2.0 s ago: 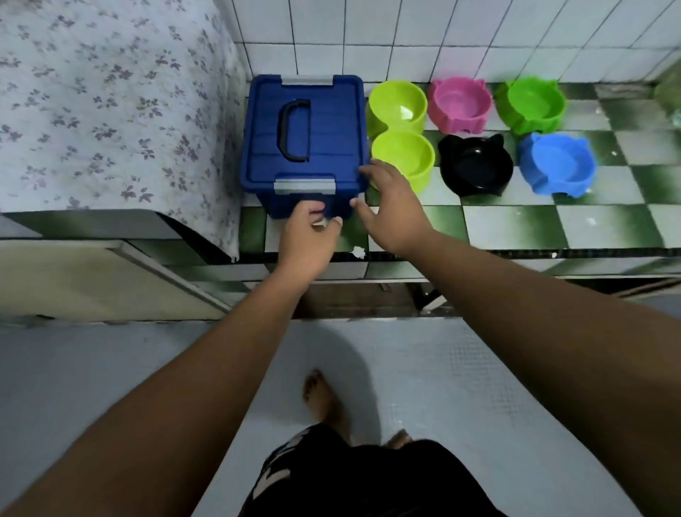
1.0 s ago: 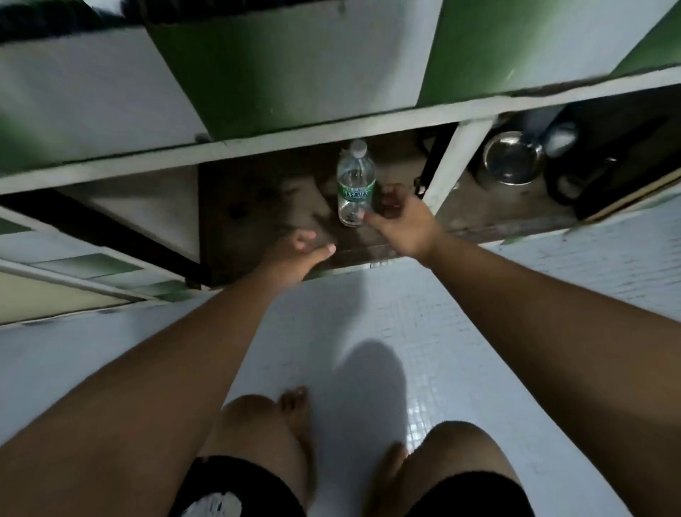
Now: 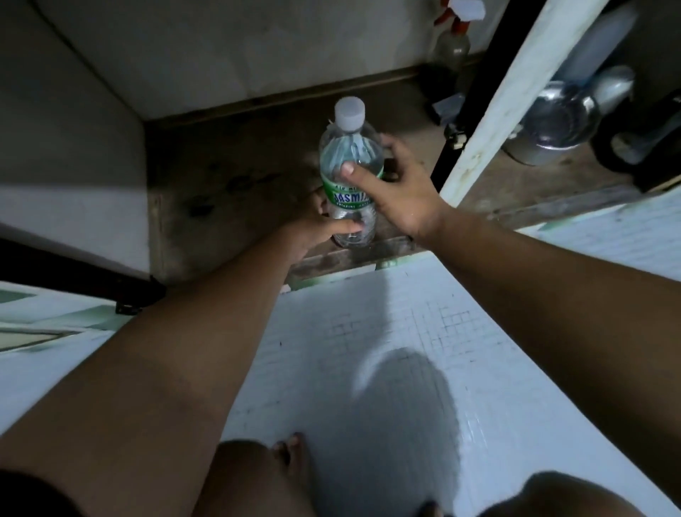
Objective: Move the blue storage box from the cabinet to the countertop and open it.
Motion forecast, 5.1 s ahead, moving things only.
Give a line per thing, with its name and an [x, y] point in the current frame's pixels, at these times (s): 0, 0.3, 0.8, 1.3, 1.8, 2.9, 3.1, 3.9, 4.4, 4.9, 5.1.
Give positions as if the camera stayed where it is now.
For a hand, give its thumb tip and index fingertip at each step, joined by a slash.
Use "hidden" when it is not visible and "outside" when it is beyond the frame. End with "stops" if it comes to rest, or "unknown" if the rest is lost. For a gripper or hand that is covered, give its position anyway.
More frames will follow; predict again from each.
clear plastic water bottle with green label: [351, 181] [366, 225] hidden hidden hidden hidden hidden hidden hidden hidden hidden
left hand: [363, 230]/[345, 198] [370, 294]/[358, 240] unknown
right hand: [345, 173]/[363, 143] [356, 227]/[394, 187] unknown

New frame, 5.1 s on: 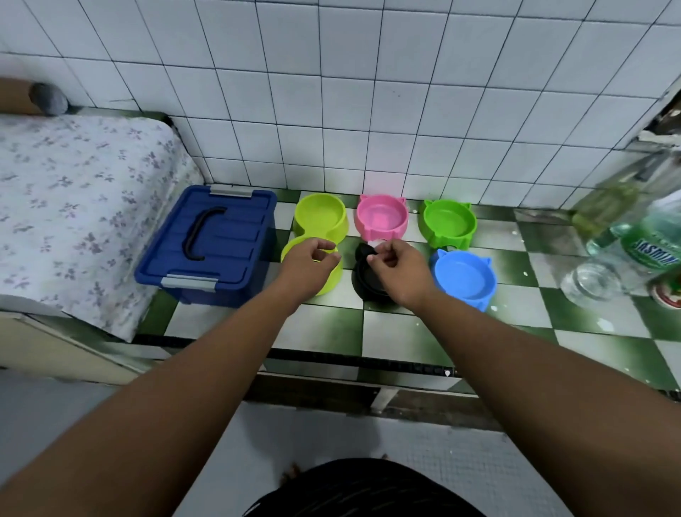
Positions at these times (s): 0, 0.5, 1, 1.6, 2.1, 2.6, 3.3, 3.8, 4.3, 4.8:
blue box lid with black handle: [208, 237] [208, 237] [208, 237] [208, 237] [208, 237] [208, 237] [208, 237] [215, 238] [206, 217] [132, 176]
left hand: [338, 251]/[335, 248] [260, 249]/[264, 247] [188, 281]/[185, 271] [190, 286]/[192, 275] [193, 287]/[189, 277] [184, 292]/[179, 283] [191, 305]/[181, 282] [158, 240]/[154, 250] [145, 220]/[144, 224] [50, 180]/[51, 168]
right hand: [370, 257]/[376, 254] [310, 219]/[316, 213] [239, 198]/[238, 194] [246, 189]/[244, 189] [250, 195]/[240, 184] [253, 197]/[242, 182] [240, 185]/[249, 189] [263, 203]/[279, 197] [260, 181]/[265, 178] [214, 138]/[213, 150]

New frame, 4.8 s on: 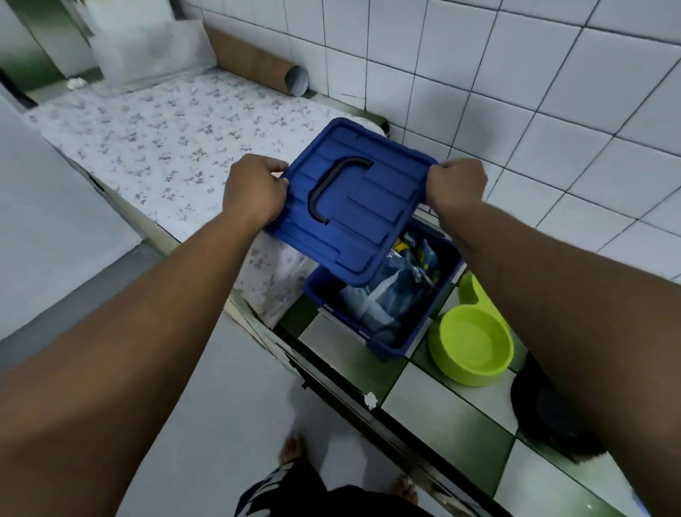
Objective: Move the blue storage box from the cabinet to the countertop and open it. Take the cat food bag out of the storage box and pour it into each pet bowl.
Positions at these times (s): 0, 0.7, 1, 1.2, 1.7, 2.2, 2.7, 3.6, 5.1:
blue box lid with black handle: [349, 198] [256, 176] [245, 174] stops
opened blue cat food bag: [385, 293] [385, 293] [385, 293] [385, 293] [386, 288] [386, 292] [386, 291] [392, 267] [440, 222]
left hand: [280, 175]/[284, 162] [249, 174]/[227, 153] [270, 151]/[247, 122] [350, 207]/[345, 186] [371, 256]/[364, 270] [375, 284]/[375, 269] [376, 266]/[372, 269] [369, 239]/[371, 240] [400, 215]/[401, 219]
right hand: [439, 176]/[430, 187] [325, 148]/[330, 168] [324, 143]/[353, 144] [369, 178]/[376, 187] [416, 290]/[425, 288] [412, 292]/[421, 281] [398, 302]/[407, 296] [409, 286]/[434, 252] [397, 259]/[468, 234]

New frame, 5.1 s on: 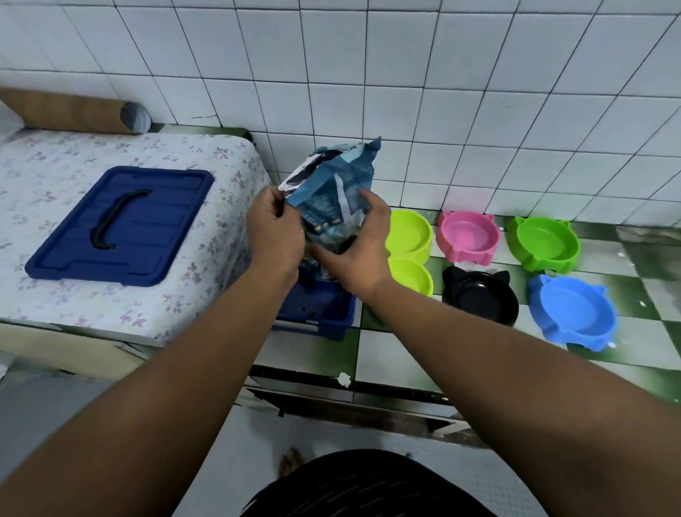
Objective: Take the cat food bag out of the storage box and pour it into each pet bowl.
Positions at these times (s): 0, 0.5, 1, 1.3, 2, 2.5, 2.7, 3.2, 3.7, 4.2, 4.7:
opened blue cat food bag: [332, 197] [437, 162] [536, 166] [572, 182] [597, 198] [571, 201] [570, 198] [564, 200] [562, 201] [561, 201] [555, 204]
left hand: [296, 202]/[298, 204] [371, 148]/[377, 153] [505, 226]/[482, 193] [549, 250]/[528, 210] [572, 213]/[569, 223] [557, 209]/[570, 234] [556, 205]/[571, 230] [545, 202]/[572, 224] [545, 203]/[572, 226] [537, 199]/[570, 222] [524, 204]/[562, 226]
right hand: [310, 239]/[357, 196] [451, 155]/[444, 163] [561, 170]/[559, 180] [572, 191]/[584, 183] [591, 196]/[605, 205] [565, 189]/[571, 191] [561, 187]/[566, 189] [543, 189]/[551, 187] [539, 189]/[545, 186] [533, 187]/[538, 183] [528, 189]/[536, 186]

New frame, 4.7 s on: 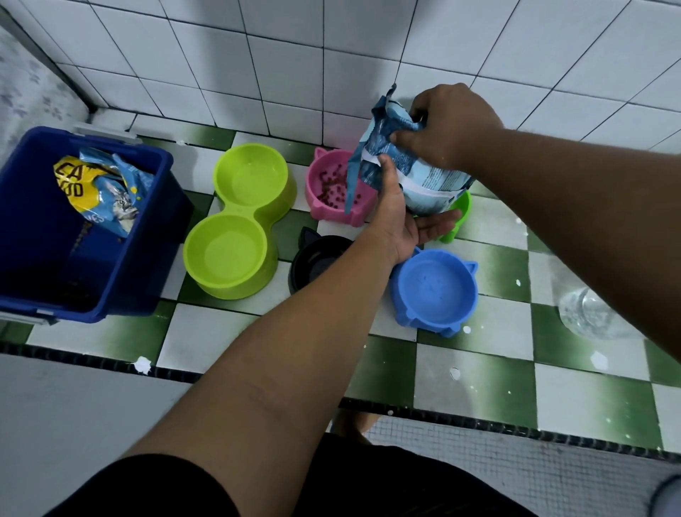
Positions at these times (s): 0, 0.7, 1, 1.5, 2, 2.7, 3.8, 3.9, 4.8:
opened blue cat food bag: [409, 160] [412, 160] [417, 164] [416, 167] [425, 164] [465, 151] [510, 196] [511, 197] [516, 196]
left hand: [387, 152]/[441, 186] [392, 153]/[446, 187] [395, 157]/[450, 193] [393, 157]/[448, 195] [406, 152]/[451, 193] [453, 142]/[477, 182] [498, 179]/[542, 213] [499, 179]/[544, 216] [506, 179]/[542, 218]
right hand: [393, 131]/[411, 126] [394, 133]/[415, 131] [399, 137]/[418, 134] [397, 141]/[417, 138] [416, 139]/[438, 141] [471, 127]/[490, 129] [495, 168]/[512, 161] [496, 167]/[512, 160] [510, 165]/[526, 163]

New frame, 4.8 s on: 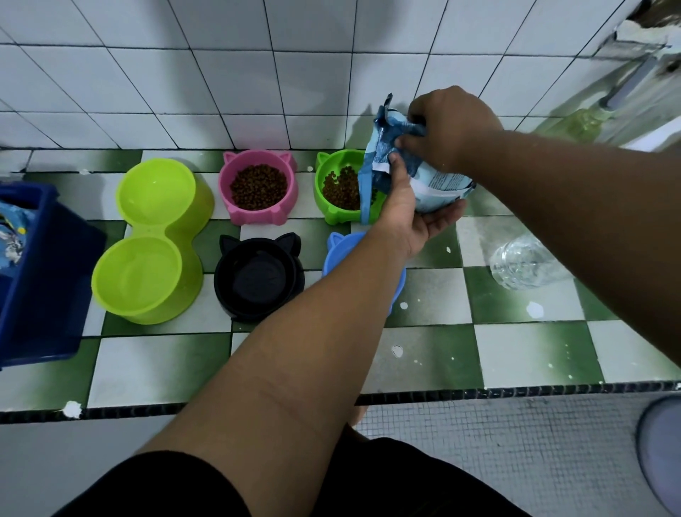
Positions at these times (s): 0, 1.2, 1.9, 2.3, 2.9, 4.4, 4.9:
opened blue cat food bag: [415, 165] [356, 199] [299, 270] [293, 275] [300, 272] [436, 282] [439, 280]
left hand: [400, 150]/[448, 183] [361, 198]/[390, 227] [296, 256]/[346, 282] [293, 256]/[349, 283] [302, 259]/[354, 286] [444, 275]/[465, 299] [444, 269]/[471, 296]
right hand: [400, 136]/[416, 131] [364, 180]/[392, 189] [271, 243]/[294, 238] [265, 248]/[282, 240] [278, 248]/[294, 233] [427, 258]/[441, 247] [417, 251]/[433, 238]

